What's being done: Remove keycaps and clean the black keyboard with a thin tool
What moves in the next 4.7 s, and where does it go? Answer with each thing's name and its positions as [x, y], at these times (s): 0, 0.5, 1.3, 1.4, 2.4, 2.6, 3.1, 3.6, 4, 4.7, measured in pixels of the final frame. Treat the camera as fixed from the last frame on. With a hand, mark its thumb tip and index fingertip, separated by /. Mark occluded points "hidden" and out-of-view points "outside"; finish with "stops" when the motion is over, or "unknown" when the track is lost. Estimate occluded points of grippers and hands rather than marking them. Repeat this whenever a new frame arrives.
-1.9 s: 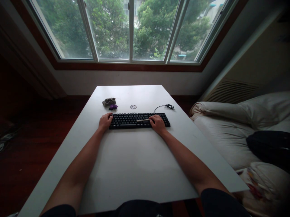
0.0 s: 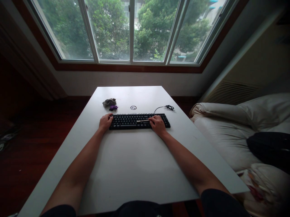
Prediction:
thin cleaning brush: [144, 121] [146, 121] [147, 121] [150, 120] [160, 120] [161, 120] [167, 120] [171, 119] [172, 122] [164, 122]
right hand: [151, 121]/[148, 120] [152, 120]/[151, 120] [153, 119]/[154, 121] [155, 118]/[156, 120] [166, 116]/[167, 119] [167, 116]/[168, 118] [173, 117]/[175, 120] [177, 117]/[178, 120] [176, 117]/[178, 120] [169, 117]/[170, 120]

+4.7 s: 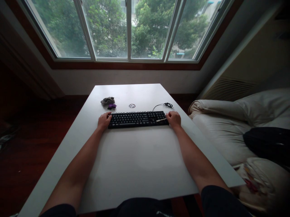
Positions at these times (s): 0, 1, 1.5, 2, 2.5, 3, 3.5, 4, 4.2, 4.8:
thin cleaning brush: [163, 119] [157, 121] [147, 121] [149, 121] [149, 121] [139, 123] [138, 118] [128, 117] [122, 116] [118, 118]
left hand: [111, 116]/[111, 113] [111, 115]/[111, 113] [111, 115]/[111, 113] [111, 115]/[111, 113] [111, 116]/[111, 113] [110, 115]/[109, 113] [110, 115]/[109, 113] [108, 114]/[109, 112] [107, 114]/[109, 112] [105, 112]/[108, 111]
right hand: [168, 114]/[169, 117] [161, 113]/[163, 117] [151, 116]/[155, 119] [155, 116]/[156, 119] [154, 116]/[155, 119] [143, 120]/[147, 121] [142, 114]/[146, 116] [132, 111]/[135, 113] [126, 110]/[129, 112] [122, 115]/[124, 116]

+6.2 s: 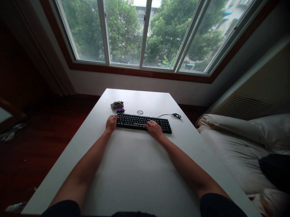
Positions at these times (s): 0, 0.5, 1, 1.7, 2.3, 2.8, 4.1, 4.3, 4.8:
thin cleaning brush: [140, 125] [131, 127] [121, 127] [151, 131] [148, 130] [154, 131] [180, 124] [173, 125] [161, 124]
left hand: [115, 116]/[119, 118] [116, 116]/[119, 118] [116, 117]/[118, 120] [118, 120]/[118, 120] stops
right hand: [146, 124]/[147, 126] [136, 128]/[138, 129] [124, 128]/[125, 129] [156, 133]/[159, 135] [153, 132]/[156, 134] [161, 131]/[164, 133] [184, 129]/[185, 128] [177, 129]/[177, 127] [167, 123]/[167, 124]

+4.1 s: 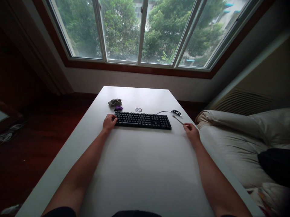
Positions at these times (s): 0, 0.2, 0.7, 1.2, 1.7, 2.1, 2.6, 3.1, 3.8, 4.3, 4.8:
thin cleaning brush: [179, 121] [172, 123] [160, 121] [170, 111] [167, 110] [164, 113] [168, 116] [170, 118] [163, 111] [165, 112] [168, 114]
bundled black keyboard cable: [176, 113] [176, 113] [176, 113] [176, 113] [174, 112] [173, 119] [178, 131] [178, 137] stops
left hand: [116, 118]/[116, 118] [116, 118]/[115, 117] [117, 119]/[117, 116] [118, 119]/[117, 115] [122, 122]/[119, 113] [123, 125]/[121, 113] [124, 128]/[121, 115] [122, 128]/[121, 115] [117, 117]/[119, 117] [114, 116]/[116, 116] [120, 112]/[120, 110]
right hand: [184, 126]/[184, 125] [176, 126]/[176, 125] [166, 121]/[166, 122] [174, 116]/[175, 117] [173, 112]/[171, 111] [169, 115]/[168, 115] [171, 122]/[168, 120] [172, 123]/[172, 126] [169, 115]/[168, 113] [170, 114]/[169, 114] [175, 117]/[174, 117]

